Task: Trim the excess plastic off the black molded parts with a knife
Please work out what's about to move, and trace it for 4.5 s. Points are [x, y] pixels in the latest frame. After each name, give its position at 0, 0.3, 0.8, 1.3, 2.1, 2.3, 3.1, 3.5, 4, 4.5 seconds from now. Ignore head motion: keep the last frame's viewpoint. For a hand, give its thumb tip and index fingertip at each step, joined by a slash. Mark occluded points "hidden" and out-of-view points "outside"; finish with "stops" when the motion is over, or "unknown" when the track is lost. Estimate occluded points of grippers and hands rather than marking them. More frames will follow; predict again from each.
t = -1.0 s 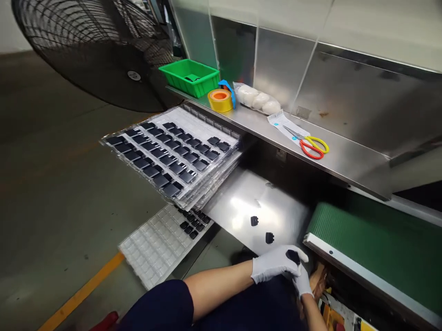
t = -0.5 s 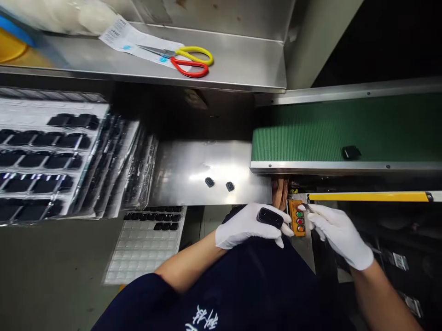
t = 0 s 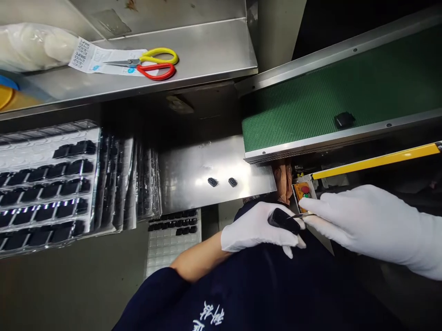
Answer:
black oblong molded shell: [285, 221] [278, 235] [264, 234] [263, 235] [268, 240] [263, 235] [255, 235] [251, 236] [252, 239] [254, 240]
slim metal trimming knife: [304, 215] [287, 223] [273, 221] [274, 224] [276, 229] [288, 223] [264, 227] [258, 224] [260, 227] [264, 226]
left hand: [302, 247]/[301, 232] [296, 271]/[296, 250] [277, 267]/[282, 249] [278, 273]/[281, 251] [281, 277]/[280, 257] [278, 267]/[280, 250] [266, 274]/[269, 252] [262, 265]/[269, 252] [263, 274]/[271, 256] [265, 278]/[273, 256]
right hand: [314, 214]/[314, 215] [310, 220]/[314, 227] [299, 219]/[298, 227] unknown

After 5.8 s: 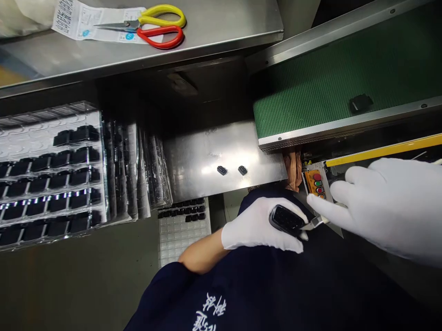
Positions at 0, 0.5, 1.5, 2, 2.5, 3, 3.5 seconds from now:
black oblong molded shell: [287, 221] [281, 217] [248, 205] [233, 181] [291, 180] [356, 228] outside
black oblong molded shell: [360, 104] [360, 104] [360, 104] [360, 104] [360, 104] [358, 109] [344, 114]
slim metal trimming knife: [314, 222] [306, 215] [273, 176] [266, 164] [264, 169] stops
left hand: [307, 263]/[304, 227] [302, 251]/[296, 222] [262, 228]/[266, 205] [240, 179]/[242, 184] [313, 173]/[314, 188] [351, 116]/[368, 108] [348, 121]/[347, 117]
right hand: [346, 203]/[329, 204] [328, 195]/[326, 203] [267, 174]/[273, 183] [260, 160]/[261, 161] [284, 189]/[287, 170] [352, 227]/[349, 216] outside

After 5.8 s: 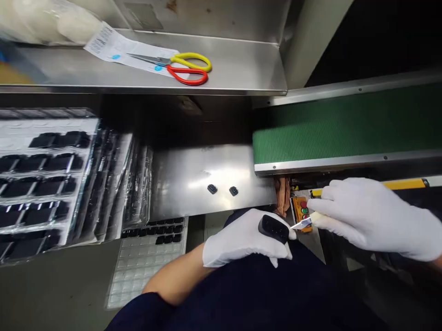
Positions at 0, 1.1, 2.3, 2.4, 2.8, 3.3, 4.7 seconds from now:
black oblong molded shell: [274, 229] [301, 255] [301, 256] [300, 258] [300, 259] [301, 261] [299, 263]
slim metal trimming knife: [304, 223] [306, 246] [300, 242] [303, 238] [308, 243] [309, 242] [302, 254]
left hand: [294, 259]/[297, 241] [327, 300]/[322, 274] [332, 304]/[324, 279] [332, 305]/[325, 280] [331, 307]/[325, 280] [327, 307]/[327, 281] [327, 309]/[324, 282]
right hand: [318, 215]/[322, 215] [334, 241]/[362, 247] [338, 238]/[361, 245] [341, 240]/[368, 244] [344, 245]/[375, 249] [342, 244]/[356, 236] [321, 233]/[352, 247]

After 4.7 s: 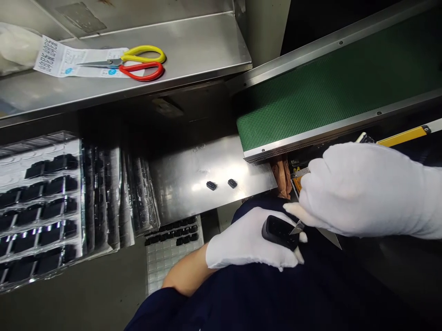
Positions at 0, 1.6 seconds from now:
black oblong molded shell: [280, 233] [255, 225]
slim metal trimming knife: [299, 227] [266, 182]
left hand: [305, 269]/[307, 246] [269, 265]/[283, 228]
right hand: [294, 199]/[330, 206] [269, 176]/[284, 187]

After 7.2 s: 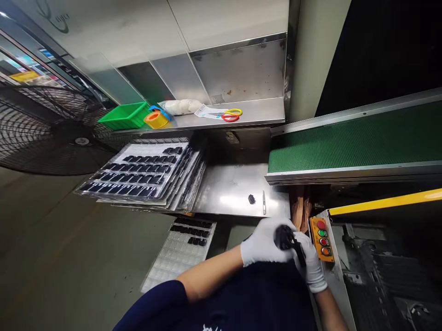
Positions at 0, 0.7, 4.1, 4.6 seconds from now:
small black molded part: [283, 237] [259, 216] [228, 193] [228, 193]
black-handled metal tool: [305, 234] [314, 232] [269, 225] [268, 223]
left hand: [291, 251]/[294, 232] [256, 224]/[257, 218] unknown

